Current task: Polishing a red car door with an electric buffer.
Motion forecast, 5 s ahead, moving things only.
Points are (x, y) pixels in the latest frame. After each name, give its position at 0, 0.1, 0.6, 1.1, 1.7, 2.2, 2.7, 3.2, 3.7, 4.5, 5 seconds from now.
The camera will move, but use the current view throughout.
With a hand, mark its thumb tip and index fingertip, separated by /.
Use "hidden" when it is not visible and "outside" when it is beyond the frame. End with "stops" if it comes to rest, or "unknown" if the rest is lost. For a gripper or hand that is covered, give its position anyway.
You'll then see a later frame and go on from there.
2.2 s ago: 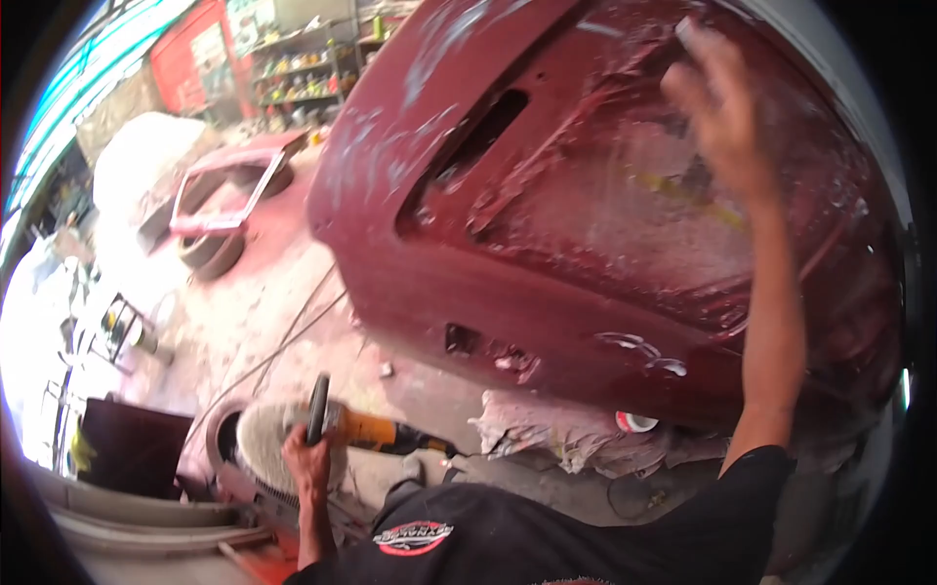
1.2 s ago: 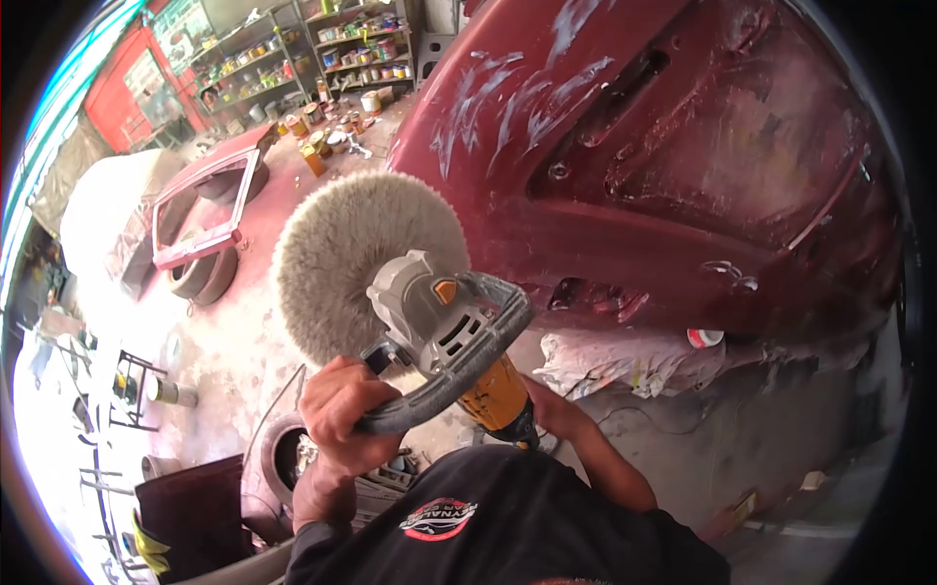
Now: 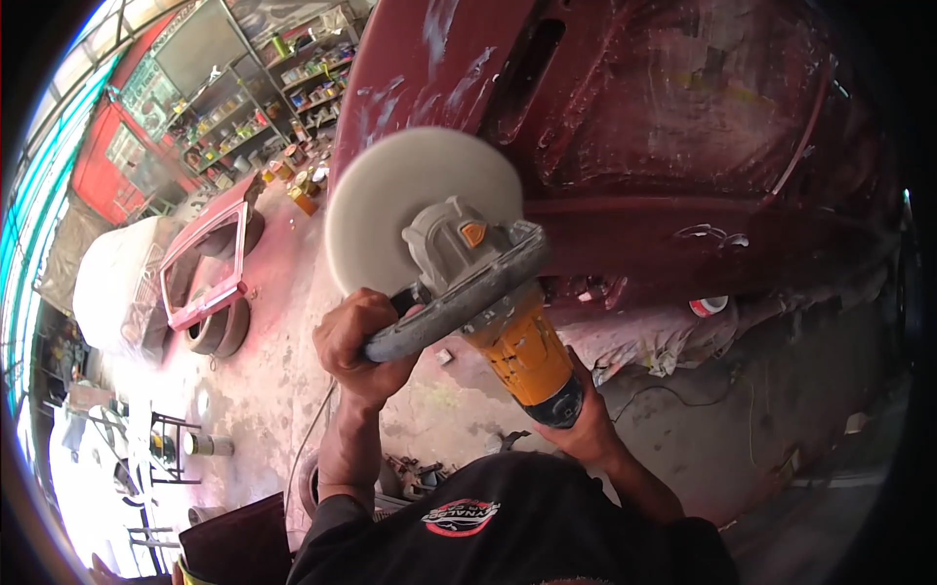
orange electric buffer with wool pad: (495, 312) (506, 300) (515, 320) (552, 218) (489, 352) (495, 314) (494, 355) (441, 318) (447, 290) (473, 230) (545, 269)
left hand: (416, 312)/(388, 326) (419, 288)/(391, 302) (459, 308)/(425, 334) (471, 171)/(414, 200) (408, 353)/(394, 372) (398, 304)/(376, 330) (409, 353)/(395, 375) (337, 321)/(328, 347) (336, 295)/(323, 322) (335, 227)/(313, 264) (411, 265)/(393, 296)
right hand: (535, 425)/(570, 347) (538, 415)/(578, 334) (543, 427)/(576, 349) (560, 376)/(599, 292) (543, 436)/(570, 362) (543, 418)/(575, 336) (558, 439)/(585, 361) (527, 425)/(552, 337) (533, 401)/(563, 310) (545, 381)/(574, 285) (603, 395)/(638, 318)

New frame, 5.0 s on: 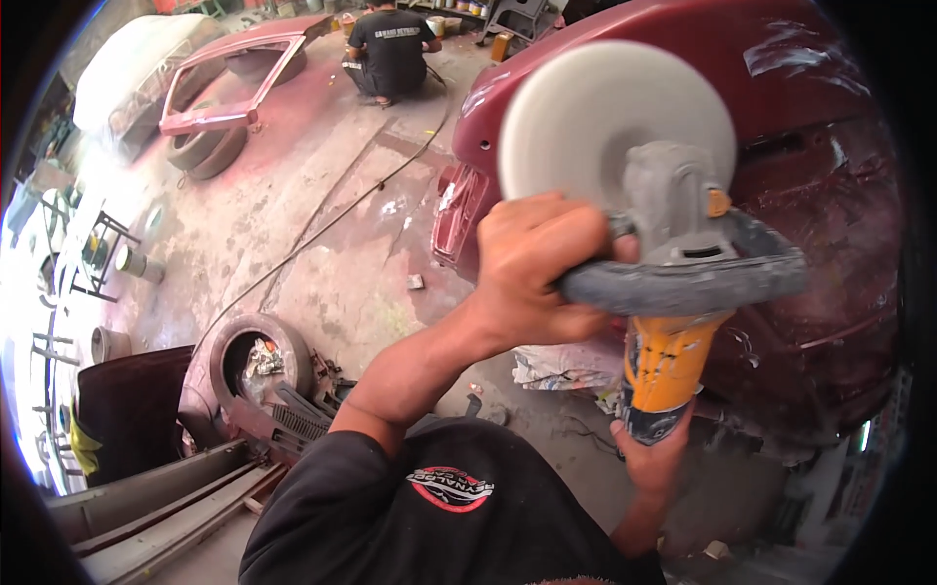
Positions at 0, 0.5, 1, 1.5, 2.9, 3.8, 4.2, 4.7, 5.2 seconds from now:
orange electric buffer with wool pad: (678, 312) (522, 312) (582, 251) (621, 278) (530, 338) (837, 219) (808, 264) hidden hidden
left hand: (628, 247)/(583, 262) (435, 289)/(414, 307) (477, 207)/(445, 224) (562, 234)/(508, 243) (490, 330)/(461, 340) (874, 175)/(867, 155) (843, 229)/(841, 225) unknown
right hand: (619, 428)/(679, 380) (560, 424)/(609, 356) (582, 403)/(648, 327) (594, 405)/(667, 341) (534, 431)/(579, 372) (716, 378)/(764, 317) (698, 393)/(751, 334) (803, 342)/(827, 285) (868, 336)/(882, 301)

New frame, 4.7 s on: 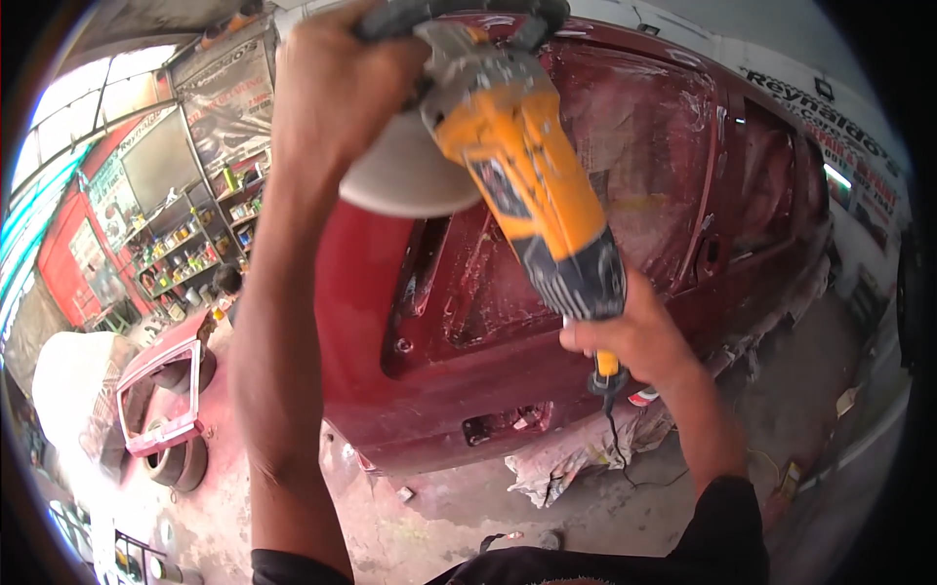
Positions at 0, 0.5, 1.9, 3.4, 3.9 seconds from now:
orange electric buffer with wool pad: (495, 114) (575, 55) (540, 1) (379, 270) (509, 120)
left hand: (415, 45)/(401, 42) outside outside (284, 322)/(278, 327) (345, 26)/(346, 25)
right hand: (568, 339)/(568, 261) (644, 232)/(635, 181) (719, 134)/(694, 70) (583, 371)/(552, 260) (579, 246)/(566, 183)

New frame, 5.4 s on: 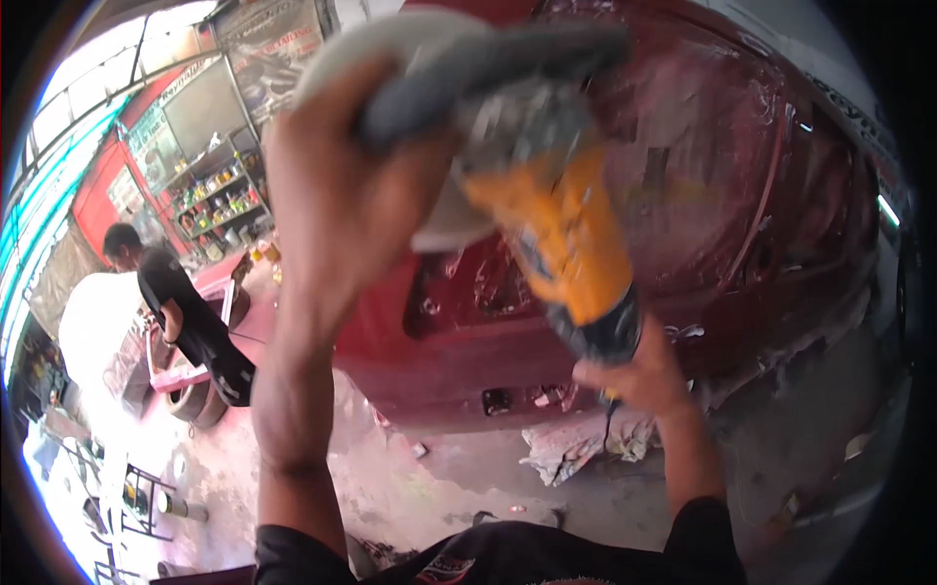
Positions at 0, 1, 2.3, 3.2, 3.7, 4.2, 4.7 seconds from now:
orange electric buffer with wool pad: (534, 173) (441, 401) (386, 405) (463, 103) (428, 327) (527, 138) (453, 337)
left hand: (439, 119)/(413, 95) (351, 408)/(333, 425) (296, 430)/(287, 447) (292, 85)/(292, 71) (300, 332)/(280, 324) outside (331, 345)/(313, 355)
right hand: (580, 376)/(594, 295) (525, 489)/(546, 405) (493, 483)/(496, 396) (539, 348)/(560, 242) (515, 455)/(539, 360) (578, 306)/(589, 255) (525, 456)/(552, 373)

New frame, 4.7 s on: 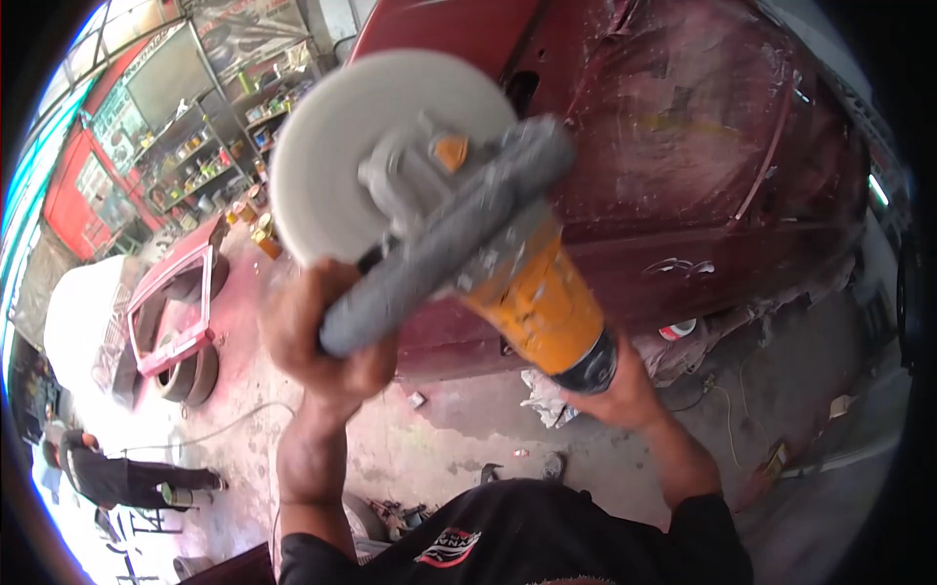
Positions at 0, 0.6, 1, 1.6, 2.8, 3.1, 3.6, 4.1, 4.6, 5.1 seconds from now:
orange electric buffer with wool pad: (505, 260) outside outside (791, 36) outside outside (277, 378) (351, 420) (442, 440) (515, 174)
paint-stained newspaper masking sheet: (688, 124) (688, 124) (688, 124) (688, 124) (688, 124) (688, 124) (688, 124) (665, 114) (659, 121) (727, 128)
left hand: (379, 271)/(356, 287) outside unknown
right hand: (568, 392)/(590, 302) (641, 197)/(636, 110) (735, 131)/(723, 84) (793, 161)/(788, 119) (749, 113)/(737, 56) (756, 53)/(760, 18) (758, 28)/(768, 18) (749, 41)/(748, 39) (738, 29)/(737, 18) (663, 455)/(629, 301)

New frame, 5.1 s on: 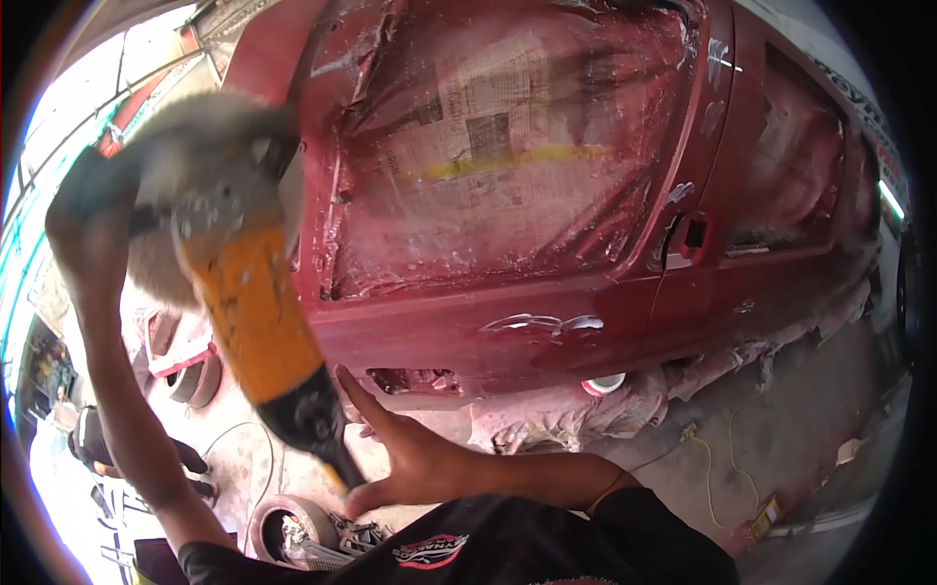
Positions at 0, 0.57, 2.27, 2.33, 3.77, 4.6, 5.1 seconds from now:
orange electric buffer with wool pad: (237, 271) (269, 72) hidden (144, 347) (204, 392) (296, 45) outside
paint-stained newspaper masking sheet: (495, 158) (495, 158) (491, 159) (488, 160) (535, 154) stops
left hand: (118, 175)/(99, 157) (149, 45)/(147, 31) unknown
right hand: (349, 503)/(353, 362) (327, 293)/(407, 163) (436, 25)/outside (432, 28)/outside (420, 239)/(407, 178) (372, 220)/(416, 110) (478, 199)/(535, 98)

